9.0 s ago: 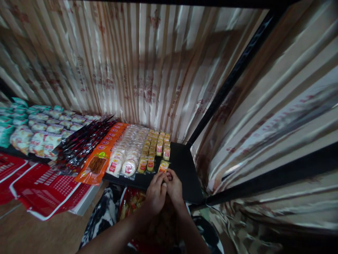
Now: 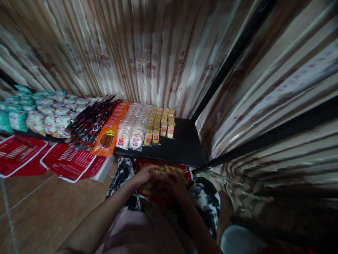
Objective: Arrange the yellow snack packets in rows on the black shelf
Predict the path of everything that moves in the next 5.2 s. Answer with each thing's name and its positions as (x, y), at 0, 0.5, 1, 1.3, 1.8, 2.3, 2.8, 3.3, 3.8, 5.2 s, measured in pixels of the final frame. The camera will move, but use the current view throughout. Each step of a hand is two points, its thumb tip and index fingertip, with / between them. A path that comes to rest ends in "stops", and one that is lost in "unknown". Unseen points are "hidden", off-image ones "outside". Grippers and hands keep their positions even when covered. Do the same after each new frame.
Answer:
yellow snack packet: (157, 174) (166, 172) (168, 170) (166, 167) (167, 162) (168, 158) (171, 144) (165, 133) stops
left hand: (158, 175)/(161, 169) (163, 181)/(168, 171) (164, 175)/(166, 168) (163, 168)/(163, 164) (160, 161)/(162, 162) (165, 156)/(165, 150) (167, 146)/(169, 137) (168, 144)/(168, 138) (167, 143)/(168, 139) unknown
right hand: (166, 176)/(167, 175) (174, 172)/(175, 172) (176, 168)/(174, 165) (176, 165)/(171, 162) (174, 163)/(170, 159) (174, 162)/(173, 157) (172, 148)/(171, 146) (168, 139)/(168, 137) (170, 140)/(168, 135) (158, 180)/(154, 173)

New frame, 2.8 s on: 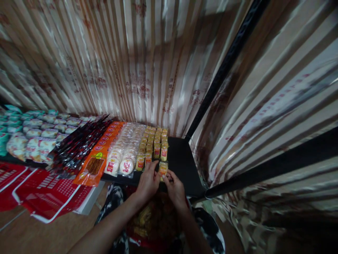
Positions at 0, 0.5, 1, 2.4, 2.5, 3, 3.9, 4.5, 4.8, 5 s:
yellow snack packet: (163, 169) (157, 156) stops
yellow snack packet: hidden hidden hidden hidden hidden (154, 206) (157, 215) (159, 203) (159, 196) (160, 192)
right hand: (164, 175)/(164, 171) (160, 162)/(160, 160) (162, 164)/(160, 158) (150, 213)/(146, 204) (151, 212)/(147, 205) (160, 202)/(158, 202) (167, 213)/(167, 213) (167, 202)/(168, 207) (165, 200)/(164, 199) (170, 197)/(171, 187)

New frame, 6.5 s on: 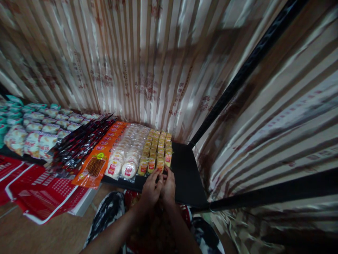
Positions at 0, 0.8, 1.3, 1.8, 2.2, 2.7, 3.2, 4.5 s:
yellow snack packet: hidden hidden hidden hidden (153, 203) (159, 217) (173, 185) (168, 164)
left hand: (161, 180)/(161, 172) (154, 225)/(160, 217) unknown
right hand: (162, 175)/(165, 166) (161, 211)/(157, 206) (154, 213)/(149, 207) (155, 209)/(153, 202) (159, 209)/(157, 201) (163, 220)/(163, 207) (174, 188)/(176, 180) (171, 169)/(171, 163)

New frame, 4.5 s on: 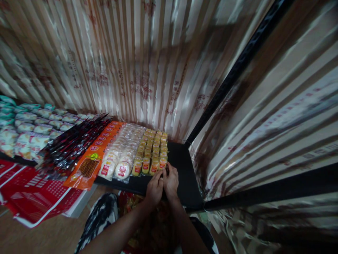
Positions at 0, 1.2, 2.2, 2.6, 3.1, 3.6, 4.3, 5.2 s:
yellow snack packet: hidden hidden (142, 220) (145, 222) (147, 219) (153, 213) (165, 178) (162, 170)
right hand: (165, 168)/(166, 163) (150, 227)/(145, 219) (152, 224)/(148, 212) (155, 227)/(152, 212) (156, 225)/(153, 214) (158, 205)/(159, 197) (164, 182)/(166, 176) (164, 177)/(166, 169)

